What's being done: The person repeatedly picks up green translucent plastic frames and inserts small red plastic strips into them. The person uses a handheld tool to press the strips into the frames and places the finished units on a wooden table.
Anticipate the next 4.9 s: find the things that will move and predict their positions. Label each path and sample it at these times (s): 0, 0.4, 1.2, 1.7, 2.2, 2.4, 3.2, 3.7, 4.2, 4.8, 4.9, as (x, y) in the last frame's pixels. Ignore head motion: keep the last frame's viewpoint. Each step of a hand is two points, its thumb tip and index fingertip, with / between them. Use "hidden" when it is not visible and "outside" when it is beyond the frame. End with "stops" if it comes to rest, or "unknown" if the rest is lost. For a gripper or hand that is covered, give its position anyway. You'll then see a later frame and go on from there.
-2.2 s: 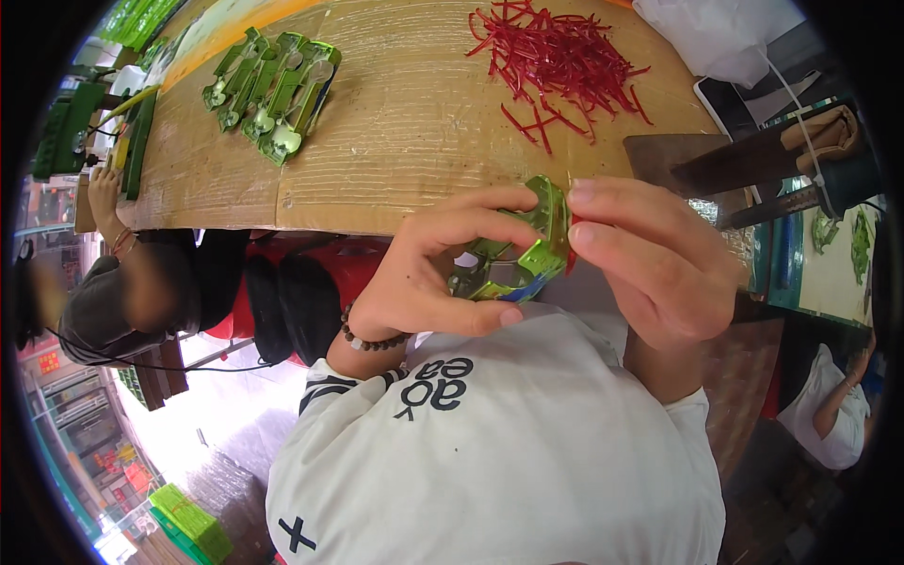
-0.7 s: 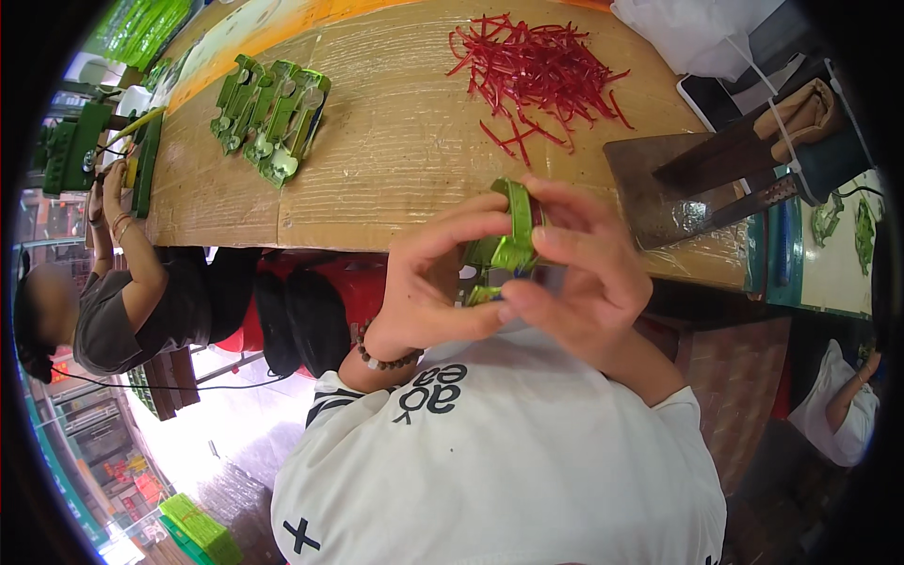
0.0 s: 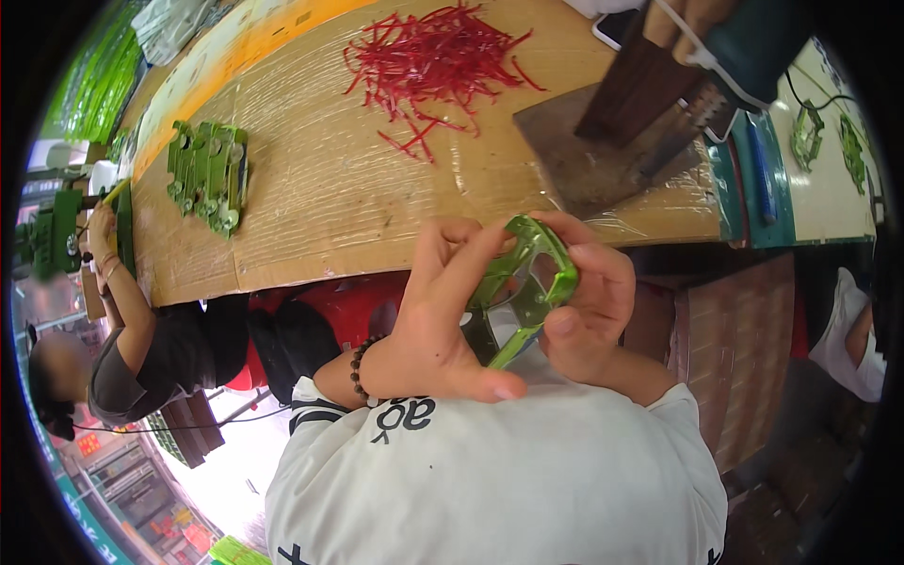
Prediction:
green plastic toy car shell: (517, 290) (671, 267) (688, 254) (691, 249) (687, 248) (690, 252) (694, 253) (695, 254) (698, 251) (693, 256) (706, 272)
left hand: (527, 396)/(497, 223) (544, 300)/(521, 184) (573, 324)/(584, 184) (576, 339)/(589, 187) (595, 287)/(598, 160) (579, 275)/(605, 160) (578, 274)/(612, 163) (581, 270)/(616, 163) (582, 271)/(619, 163) (559, 272)/(587, 163) (526, 269)/(546, 158)
right hand: (547, 318)/(573, 240) (665, 210)/(626, 186) (665, 186)/(614, 155) (673, 174)/(613, 172) (683, 172)/(638, 148) (688, 174)/(644, 151) (697, 173)/(664, 157) (705, 181)/(658, 146) (704, 181)/(665, 144) (695, 186)/(657, 173) (716, 207)/(671, 187)

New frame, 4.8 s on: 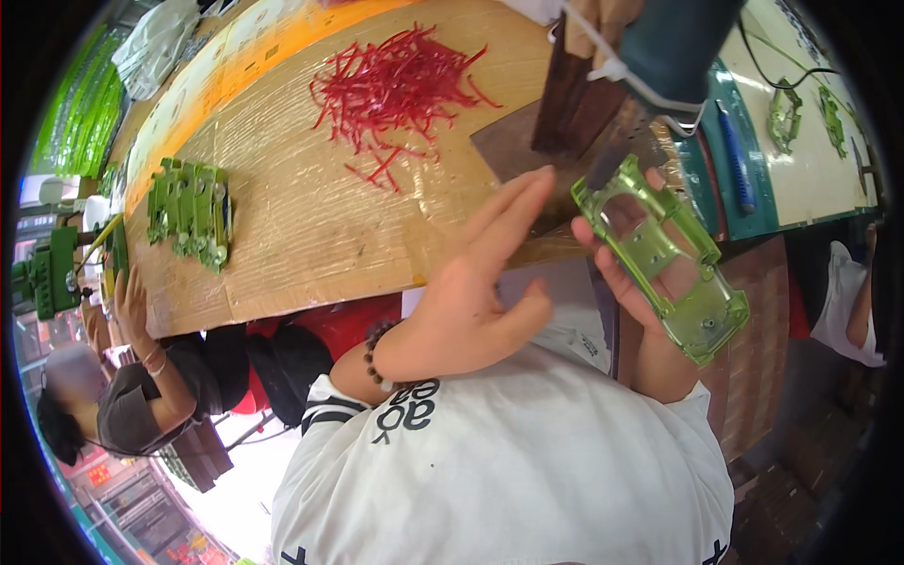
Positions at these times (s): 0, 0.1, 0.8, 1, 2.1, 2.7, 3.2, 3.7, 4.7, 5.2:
green plastic toy car shell: (660, 257) (677, 271) (788, 124) stops
green plastic toy car shell: (213, 219) (213, 219) (213, 219) (213, 219) (252, 237) (298, 249) (342, 279) (359, 302) (356, 293) (340, 281)
small red plastic strip: hidden hidden hidden hidden (368, 169) (370, 224) (385, 266) (388, 265) (374, 254) (368, 249)
left hand: (525, 286)/(542, 177) (492, 287)/(499, 177) (281, 246)/(248, 209) (241, 218)/(209, 202) (294, 249)/(272, 236) (352, 291)/(323, 265) (364, 333)/(365, 297) (352, 339)/(384, 310) (377, 337)/(383, 302) (388, 331)/(380, 292)
right hand: (662, 182)/(617, 177) (688, 200)/(636, 187) (807, 122)/(807, 127) (840, 174)/(838, 168) (398, 165)/(393, 158) (375, 233)/(371, 197) (403, 273)/(373, 261) (413, 284)/(375, 289) (404, 281)/(354, 266) (376, 300)/(350, 269)

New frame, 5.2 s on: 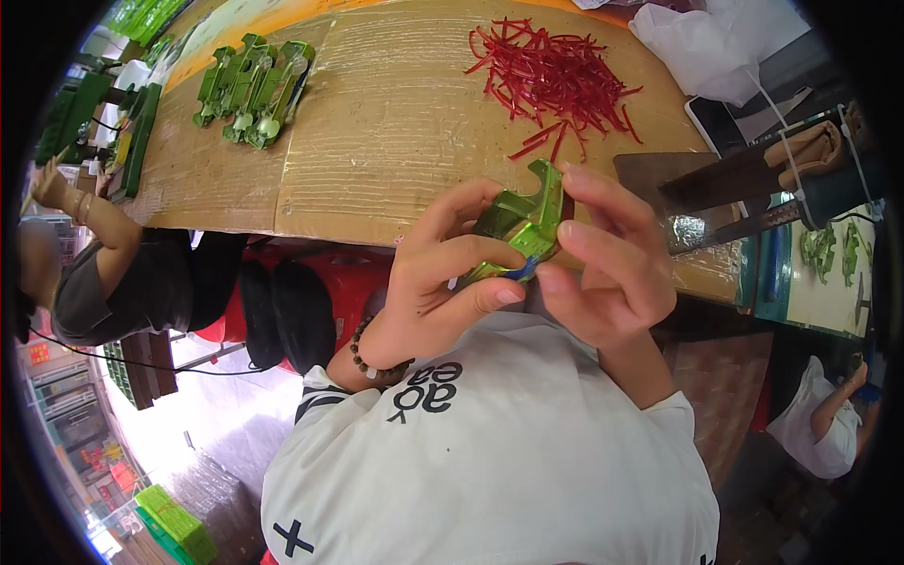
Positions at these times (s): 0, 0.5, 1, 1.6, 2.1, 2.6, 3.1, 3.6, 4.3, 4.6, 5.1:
green plastic toy car shell: (520, 229) (517, 221) (518, 231) (539, 234) (642, 327) (701, 301) (706, 303) (711, 308) stops
small red plastic strip: (568, 212) (562, 213) (557, 214) (572, 236) hidden hidden hidden hidden hidden hidden hidden
left hand: (523, 297)/(519, 256) (517, 286)/(522, 250) (516, 315)/(519, 250) (544, 313)/(535, 249) (606, 324)/(621, 257) (637, 282)/(658, 217) (635, 297)/(665, 221) (640, 305)/(672, 230) (653, 323)/(686, 242) (640, 274)/(677, 213) (635, 276)/(685, 215)
right hand: (531, 262)/(561, 222) (515, 246)/(555, 200) (504, 291)/(560, 227) (532, 310)/(591, 232) (689, 293)/(664, 257) (706, 241)/(671, 224) (707, 241)/(661, 221) (715, 243)/(662, 224) (720, 254)/(686, 225) (727, 247)/(691, 224) (737, 251)/(703, 223)

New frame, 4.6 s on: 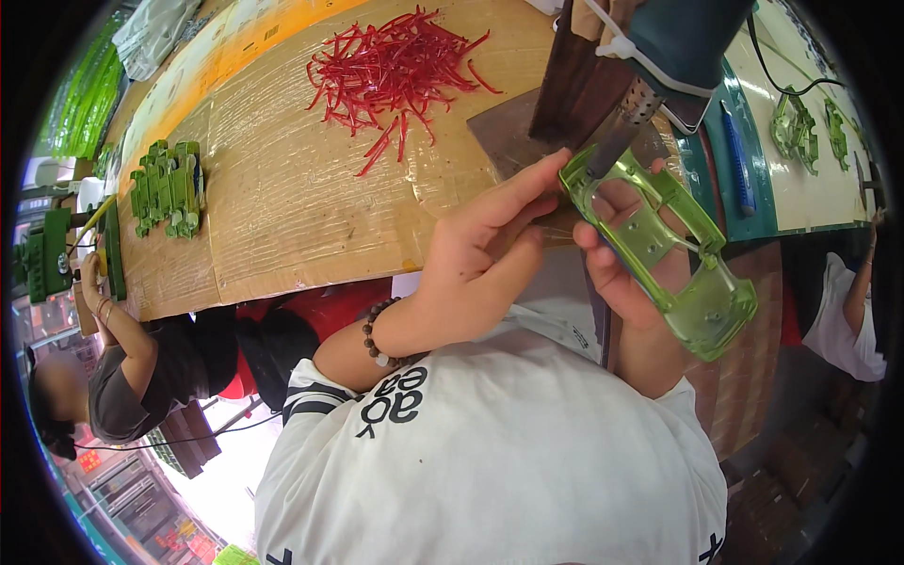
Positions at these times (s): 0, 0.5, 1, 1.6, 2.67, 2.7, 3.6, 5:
green plastic toy car shell: (658, 249) (664, 248) (669, 251) (715, 238) (825, 140) (815, 126) hidden hidden
green plastic toy car shell: (188, 189) (188, 189) (188, 189) (188, 189) (188, 189) (188, 189) (226, 173) (260, 268)
green plastic toy car shell: hidden hidden hidden hidden hidden hidden (203, 177) (227, 193)
bunch of green plastic car shells: (155, 188) (155, 188) (155, 188) (155, 188) (155, 188) (155, 188) (169, 185) (185, 180)
left hand: (536, 241)/(557, 156) (532, 245)/(568, 154) (530, 250)/(575, 158) (388, 223)/(388, 134) (315, 223)/(301, 171) (315, 214)/(299, 166) (190, 174)/(168, 157) (303, 306)/(287, 290)
right hand: (659, 169)/(591, 159) (674, 171)/(606, 153) (677, 175)/(612, 156) (765, 216)/(702, 165) (806, 127)/(815, 126) (813, 134)/(821, 129) (414, 225)/(392, 201) (389, 222)/(350, 214)

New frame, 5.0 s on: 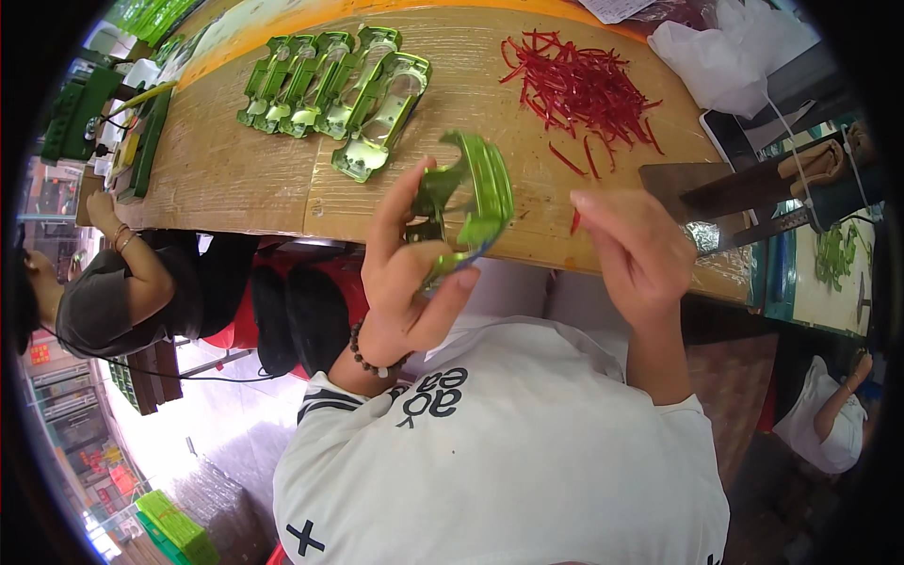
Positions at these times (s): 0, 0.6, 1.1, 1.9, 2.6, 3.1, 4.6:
green plastic toy car shell: (460, 206) (561, 273) (590, 281) (587, 267) (602, 263) (637, 270) (751, 295)
small red plastic strip: (576, 218) (607, 282) (615, 280) (599, 242) (599, 232) (611, 246) hidden
left hand: (470, 266)/(455, 243) (534, 332)/(525, 298) (544, 331)/(533, 299) (544, 325)/(534, 291) (547, 318)/(542, 287) (574, 335)/(561, 298) (670, 305)/(696, 245)
right hand: (588, 219)/(585, 199) (610, 275)/(617, 257) (602, 303)/(631, 258) (546, 316)/(611, 253) (535, 310)/(618, 240) (557, 323)/(635, 258) (722, 246)/(688, 233)

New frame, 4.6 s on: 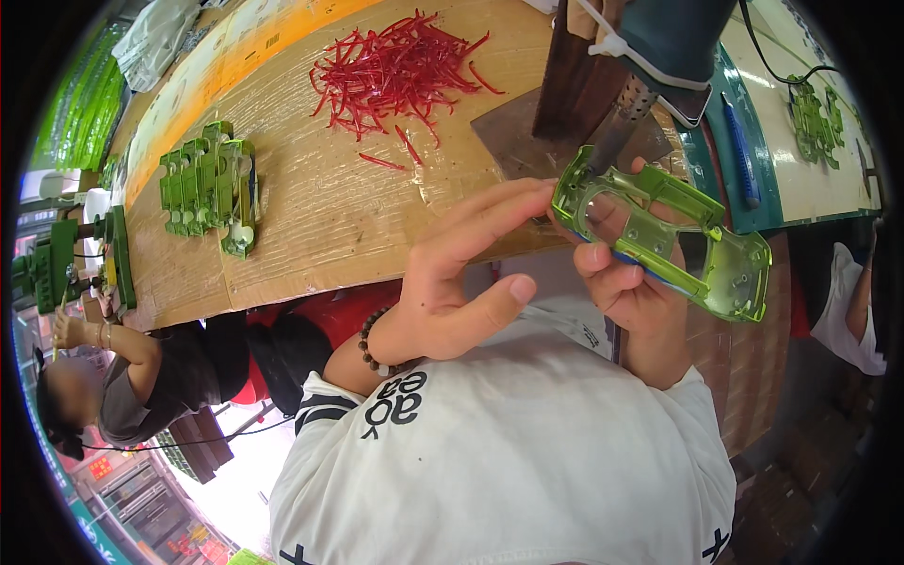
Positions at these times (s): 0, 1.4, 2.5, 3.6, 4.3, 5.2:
green plastic toy car shell: (661, 234) (668, 237) (784, 195) hidden hidden hidden
green plastic toy car shell: (239, 198) (239, 198) (239, 198) (256, 210) (281, 249) (330, 260)
small red plastic strip: (383, 161) (383, 161) (383, 161) (383, 161) hidden (324, 253)
left hand: (525, 286)/(547, 194) (539, 249)/(566, 167) (361, 241)/(360, 174) (292, 222)/(269, 208) (319, 302)/(305, 260) (371, 319)/(357, 270)
right hand: (634, 168)/(556, 176) (666, 154)/(647, 179) (800, 167)/(788, 137) (415, 205)/(402, 197) (400, 181)/(388, 172) (352, 250)/(319, 219)

